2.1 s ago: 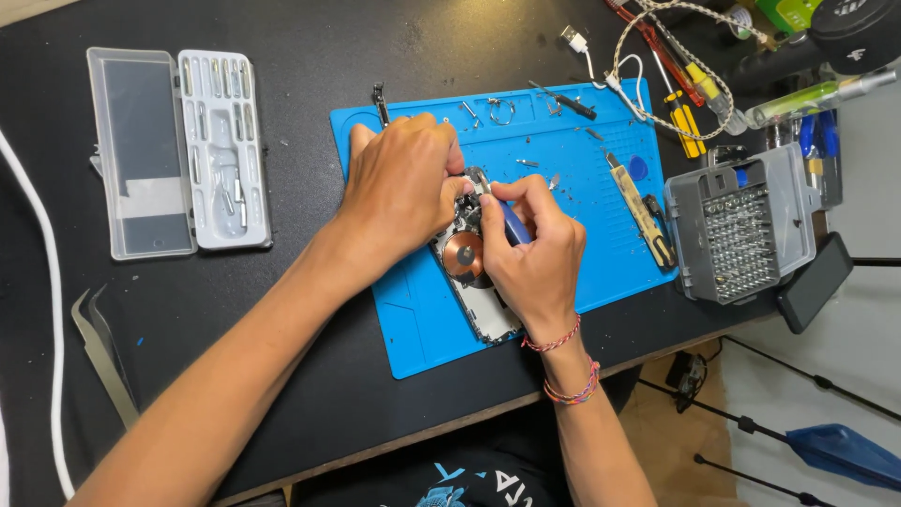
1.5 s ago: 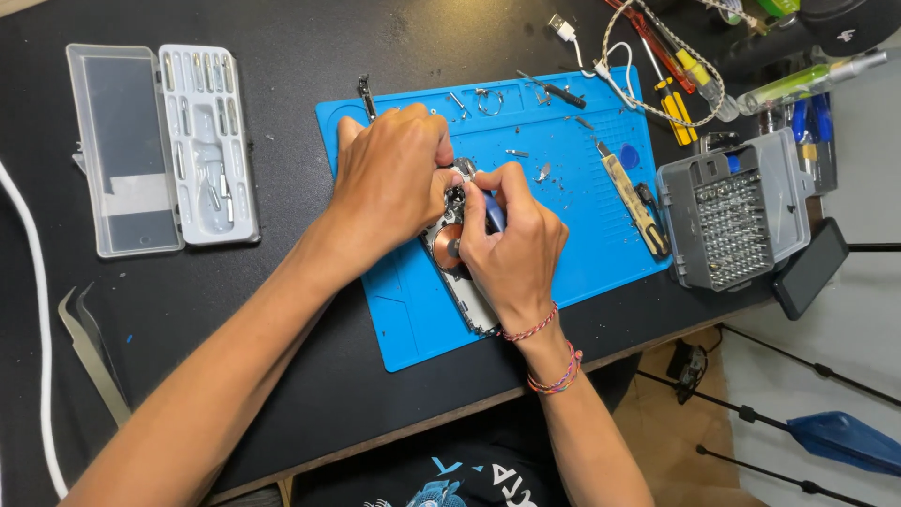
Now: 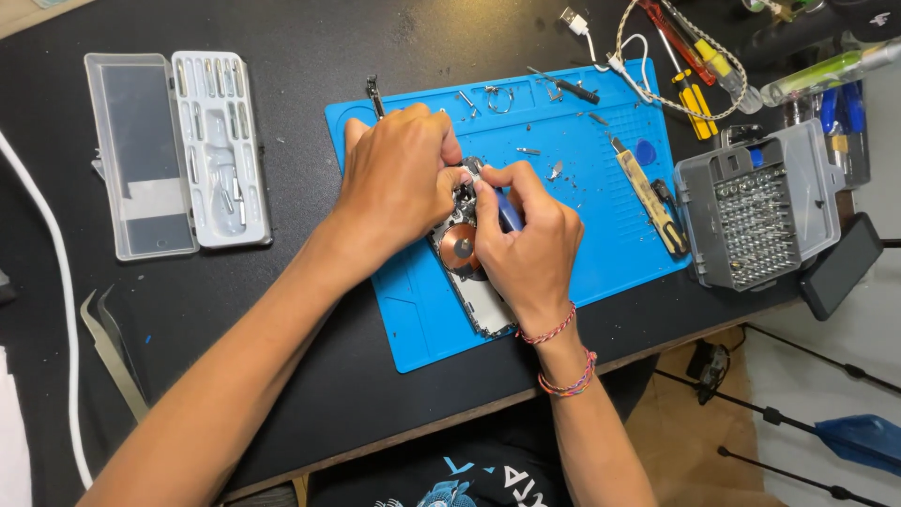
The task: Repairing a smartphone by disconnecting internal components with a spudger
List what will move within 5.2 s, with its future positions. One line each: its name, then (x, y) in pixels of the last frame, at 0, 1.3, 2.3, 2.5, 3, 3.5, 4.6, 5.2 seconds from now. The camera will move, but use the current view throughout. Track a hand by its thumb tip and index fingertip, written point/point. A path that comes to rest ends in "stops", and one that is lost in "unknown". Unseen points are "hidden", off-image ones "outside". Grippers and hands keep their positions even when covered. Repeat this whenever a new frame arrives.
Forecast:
blue-handled spudger: (505, 210) (497, 209) (489, 209) (505, 199) (528, 208) (520, 197) stops
right hand: (482, 184)/(482, 184) (477, 184)/(478, 187) (473, 181)/(478, 184) (506, 171)/(496, 170) (504, 180)/(504, 174) (498, 176)/(493, 168) (493, 170)/(493, 170) (491, 169)/(491, 169)

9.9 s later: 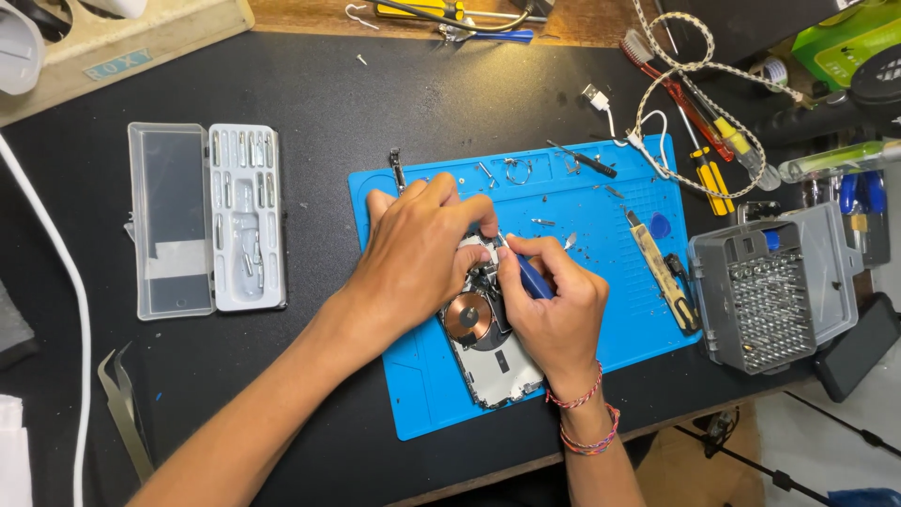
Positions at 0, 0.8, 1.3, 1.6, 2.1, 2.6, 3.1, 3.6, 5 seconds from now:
blue-handled spudger: (529, 275) (546, 246) (526, 242) (525, 242) (531, 240) (531, 265) (528, 268) (534, 267) (522, 246)
right hand: (509, 247)/(507, 248) (544, 242)/(534, 231) (493, 233)/(490, 237) (500, 230)/(497, 237) (495, 233)/(498, 241) (511, 247)/(500, 237) (509, 247)/(499, 240) (513, 244)/(503, 234) (497, 245)/(495, 239)

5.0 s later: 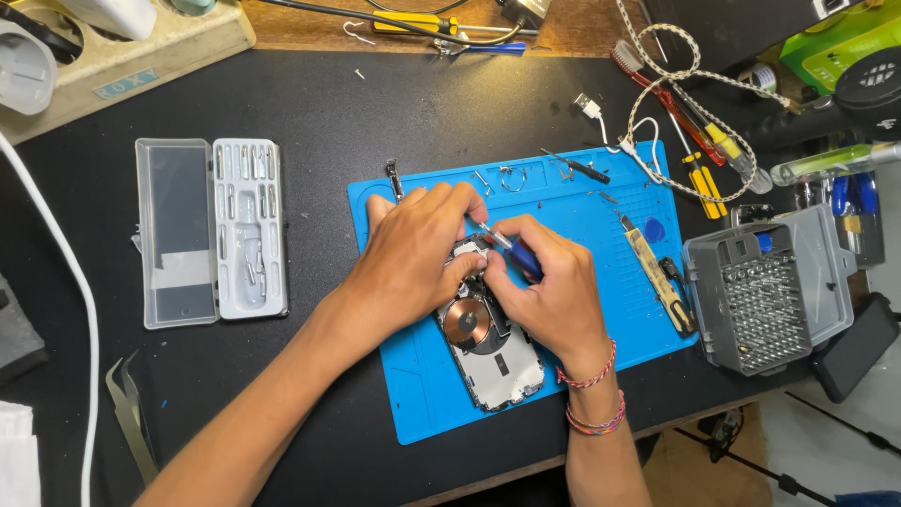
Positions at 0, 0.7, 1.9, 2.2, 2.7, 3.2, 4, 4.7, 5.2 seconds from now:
blue-handled spudger: (517, 252) (509, 242) (533, 269) (530, 271) (527, 274) (524, 277) (527, 279) (525, 278) (518, 280)
left hand: (478, 265)/(474, 225) (476, 264)/(476, 214) (478, 266)/(468, 234) (478, 263)/(465, 238) stops
right hand: (493, 251)/(491, 246) (492, 240)/(499, 244) (507, 249)/(502, 254) (503, 249)/(502, 256) (502, 251)/(503, 261) (502, 255)/(503, 264) stops

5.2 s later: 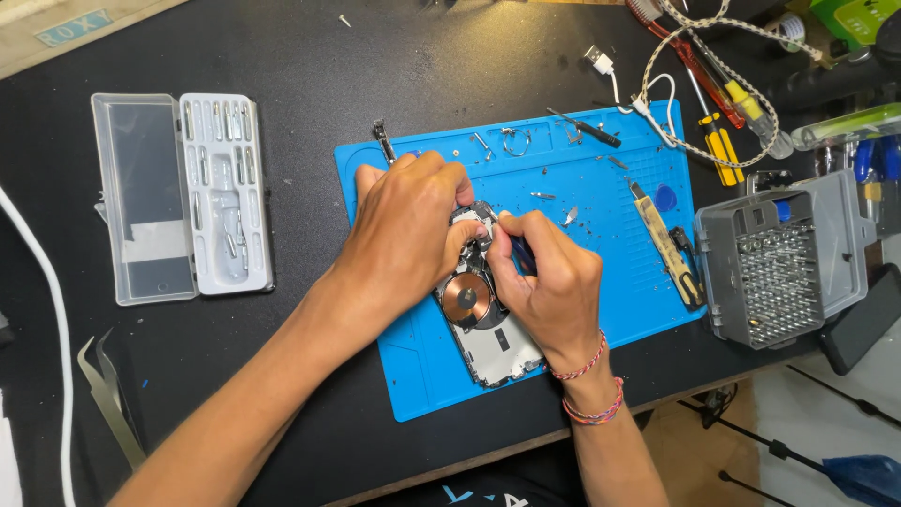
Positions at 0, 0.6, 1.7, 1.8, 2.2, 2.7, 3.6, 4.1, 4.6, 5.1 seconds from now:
blue-handled spudger: (521, 251) (528, 248) (526, 251) (525, 251) (517, 255) (529, 247) (522, 251) (524, 245) (522, 228) (532, 244)
right hand: (503, 226)/(502, 239) (504, 224)/(505, 237) (502, 223)/(502, 237) (501, 225)/(501, 239) (504, 228)/(499, 243) (508, 222)/(508, 236) (503, 221)/(505, 248) (504, 221)/(504, 241) (502, 208)/(503, 215) (503, 218)/(502, 226)

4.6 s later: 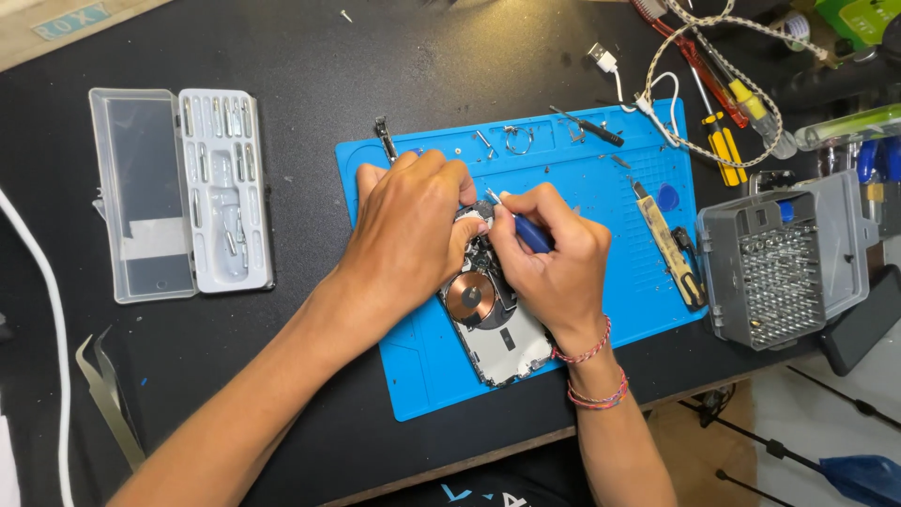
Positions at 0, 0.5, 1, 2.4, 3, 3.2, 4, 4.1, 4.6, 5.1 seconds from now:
blue-handled spudger: (525, 228) (534, 244) (523, 251) (531, 242) (528, 231) (523, 245) (532, 249) (531, 246) (528, 247) (522, 248)
right hand: (504, 208)/(506, 215) (506, 218)/(505, 226) (501, 222)/(496, 230) (503, 217)/(504, 227) (509, 207)/(504, 215) (494, 217)/(495, 231) stops

